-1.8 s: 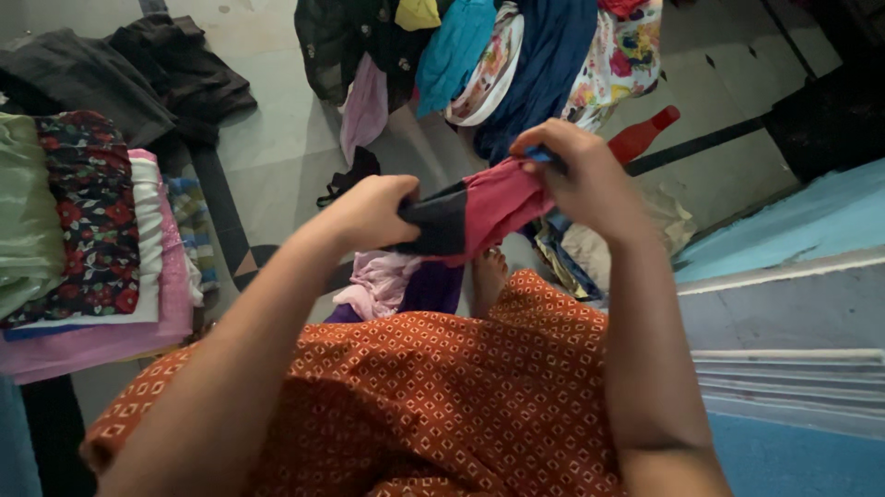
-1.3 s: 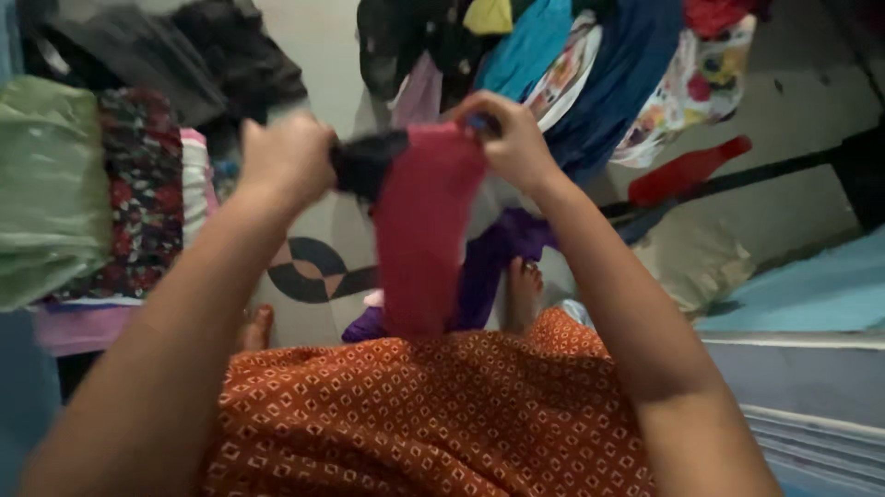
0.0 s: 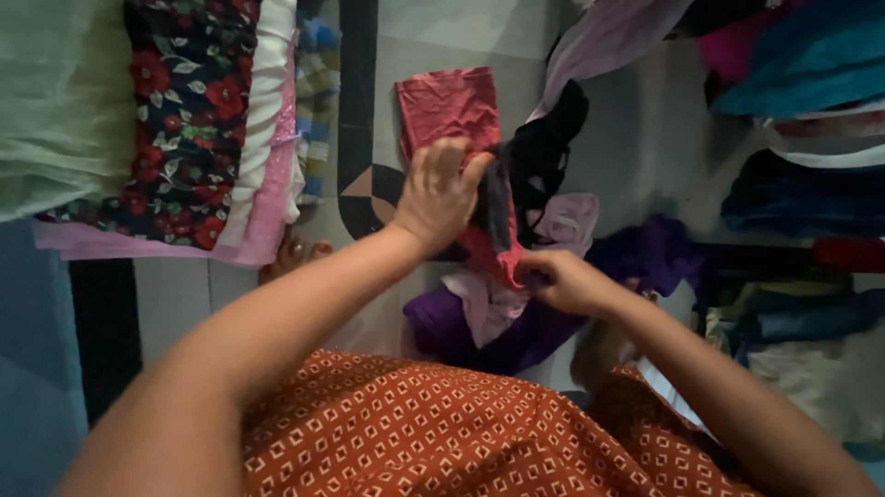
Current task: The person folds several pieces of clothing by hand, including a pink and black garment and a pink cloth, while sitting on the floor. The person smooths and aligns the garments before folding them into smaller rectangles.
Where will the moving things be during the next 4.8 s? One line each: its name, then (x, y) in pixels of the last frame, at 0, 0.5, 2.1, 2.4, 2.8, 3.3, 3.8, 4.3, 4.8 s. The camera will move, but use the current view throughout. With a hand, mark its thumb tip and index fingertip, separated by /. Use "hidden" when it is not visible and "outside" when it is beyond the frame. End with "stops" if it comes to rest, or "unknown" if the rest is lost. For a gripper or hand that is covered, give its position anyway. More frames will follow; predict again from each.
coral pink and black garment: (470, 145) (453, 163) hidden hidden hidden hidden hidden hidden hidden
black bra: (543, 152) (543, 152) (543, 152) (536, 141) (517, 146) (620, 309) (694, 318) (676, 339) (682, 305)
left hand: (469, 194)/(477, 166) (476, 234)/(487, 201) unknown
right hand: (531, 291)/(517, 278) (542, 217)/(531, 188) (501, 245)/(489, 240) (536, 214)/(525, 195) (532, 170)/(527, 152) (655, 325)/(645, 298) (835, 355)/(826, 344) (736, 404)/(762, 291) (726, 366)/(768, 291)

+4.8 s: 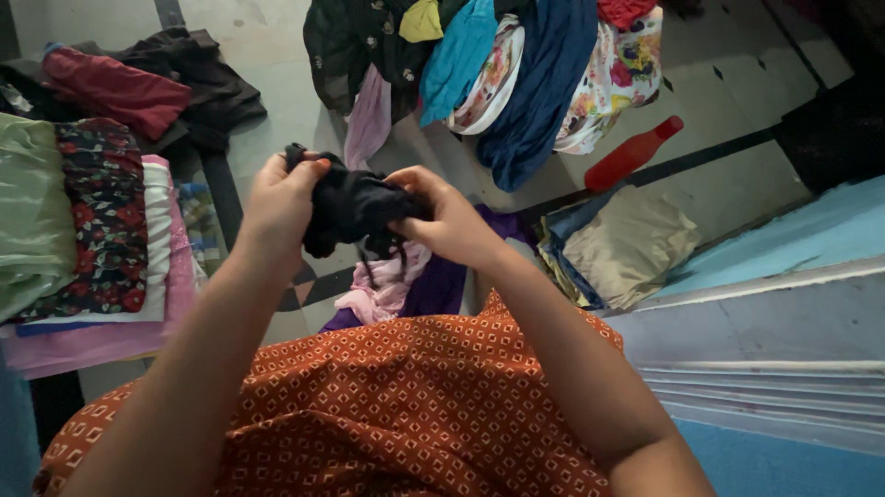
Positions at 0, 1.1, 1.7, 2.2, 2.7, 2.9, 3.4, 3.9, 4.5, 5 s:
black bra: (357, 207) (406, 201) (401, 195) (327, 178) (381, 208) (376, 194) (430, 210) (417, 190) (423, 211) (413, 239)
left hand: (319, 163)/(320, 159) (393, 225)/(379, 171) (364, 193)/(346, 189) (297, 150)/(318, 165) (338, 164)/(358, 170) (356, 162)/(369, 159) (397, 233)/(392, 233) (378, 176)/(392, 171) (379, 162)/(415, 191) (375, 183)/(378, 184)
right hand: (396, 226)/(386, 184) (416, 217)/(406, 113) (423, 209)/(421, 100) (408, 197)/(401, 138) (419, 203)/(401, 171) (450, 167)/(452, 148) (492, 128)/(505, 127) (493, 130)/(501, 125) (474, 167)/(480, 145) (465, 213)/(448, 189)

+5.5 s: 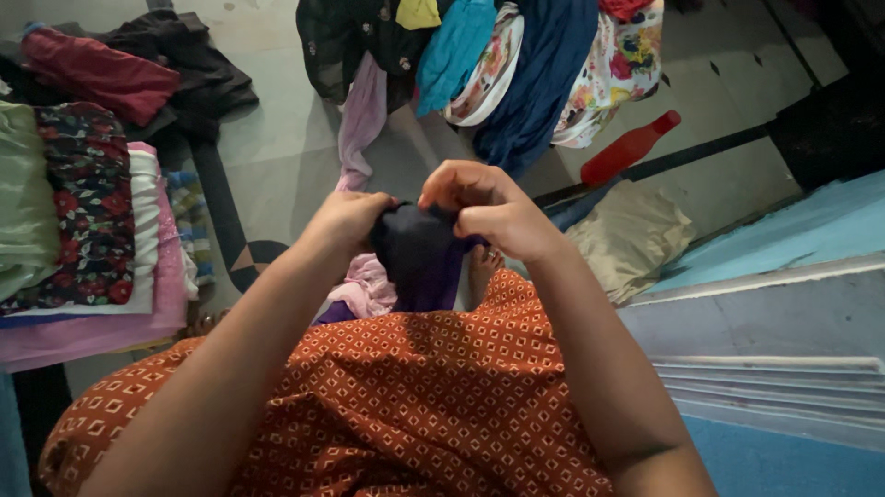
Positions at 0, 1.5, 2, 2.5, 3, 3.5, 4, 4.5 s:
black bra: (413, 240) (410, 189) (422, 199) (436, 197) (446, 186) (401, 177) (383, 172) (386, 171)
left hand: (391, 195)/(396, 206) (356, 217)/(349, 195) (424, 264)/(410, 187) (423, 241)/(419, 182) (424, 251)/(405, 197) (371, 180)/(358, 168) (341, 174)/(327, 143) (351, 163)/(364, 115)
right hand: (463, 228)/(433, 208) (471, 153)/(464, 147) (468, 149)/(458, 142) (485, 141)/(473, 126) (483, 131)/(475, 119) (452, 158)/(440, 143) (474, 171)/(459, 149) (388, 200)/(388, 135)

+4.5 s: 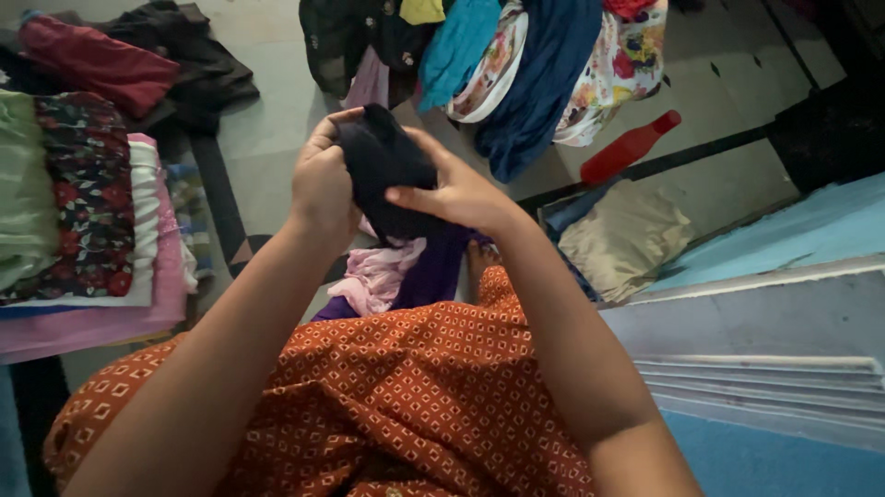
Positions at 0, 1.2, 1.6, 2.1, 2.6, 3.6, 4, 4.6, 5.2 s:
black bra: (386, 171) (383, 143) (328, 137) hidden hidden (111, 38) stops
long light pink cloth: (383, 266) (383, 266) (383, 266) (383, 266) (383, 266) (412, 144) (398, 151) (394, 187) (455, 260)
left hand: (350, 159)/(363, 111) (389, 175)/(395, 179) (379, 177)/(383, 183) (167, 76)/(158, 86) (330, 211)/(332, 208) (443, 238)/(469, 223) (356, 119)/(377, 131) (393, 178)/(400, 186) (399, 350)/(422, 340)
right hand: (387, 198)/(388, 132) (392, 160)/(383, 163) (406, 186)/(407, 192) (384, 235)/(377, 232) (425, 213)/(421, 208) (412, 146)/(402, 152) (406, 193)/(377, 171) (404, 181)/(391, 216) (460, 168)/(444, 159)

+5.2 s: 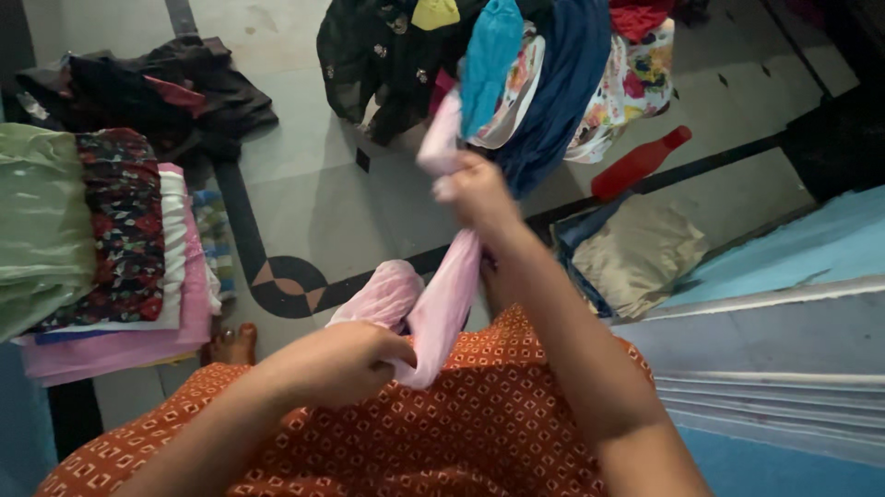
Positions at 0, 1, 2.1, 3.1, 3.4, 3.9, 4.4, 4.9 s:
long light pink cloth: (448, 283) (384, 258) (393, 247) (377, 236) (380, 243) (390, 225) (399, 217) (381, 245)
left hand: (390, 377)/(415, 367) (340, 178)/(367, 168) (381, 203)/(395, 190) (335, 157)/(352, 168) (328, 155)/(345, 162) (292, 124)/(315, 130) (357, 179)/(334, 171) (411, 207)/(430, 197)
right hand: (455, 188)/(439, 179) (384, 211)/(375, 193) (430, 186)/(425, 159) (426, 168)/(401, 165) (411, 185)/(393, 170) (458, 162)/(445, 153) (463, 151)/(448, 135) (391, 199)/(403, 196)

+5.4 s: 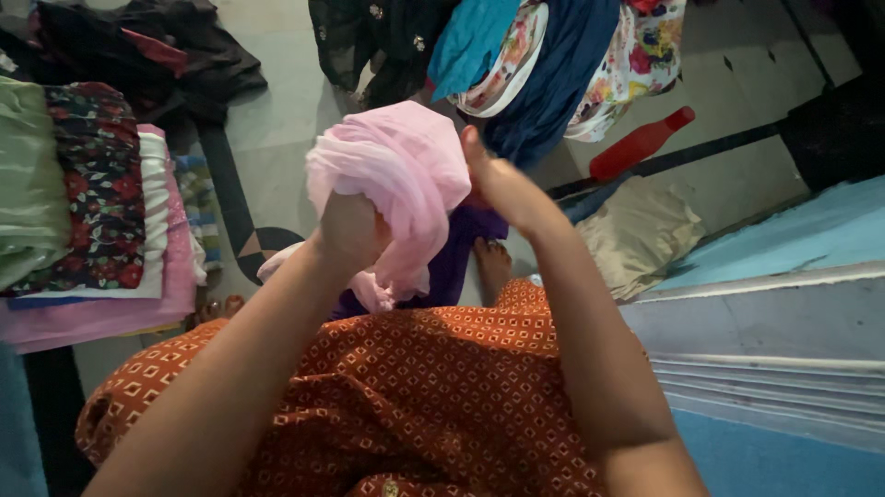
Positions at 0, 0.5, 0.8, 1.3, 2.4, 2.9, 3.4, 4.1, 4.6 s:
long light pink cloth: (398, 193) (389, 196) (397, 171) (365, 146) (369, 274) (348, 247) (320, 208) (386, 253) (402, 224)
left hand: (390, 175)/(417, 161) (355, 162)/(379, 141) (250, 92)/(320, 78) (188, 70)/(288, 71) (407, 221)/(407, 178) (318, 176)/(320, 183) (100, 107)/(68, 92) (418, 184)/(409, 181) (400, 149)/(390, 143)
right hand: (466, 125)/(440, 158) (458, 134)/(446, 135) (598, 82)/(570, 78) (491, 106)/(460, 105) (393, 212)/(387, 211) (401, 214)/(409, 221) (508, 146)/(506, 149) (431, 184)/(427, 175) (477, 150)/(479, 143)

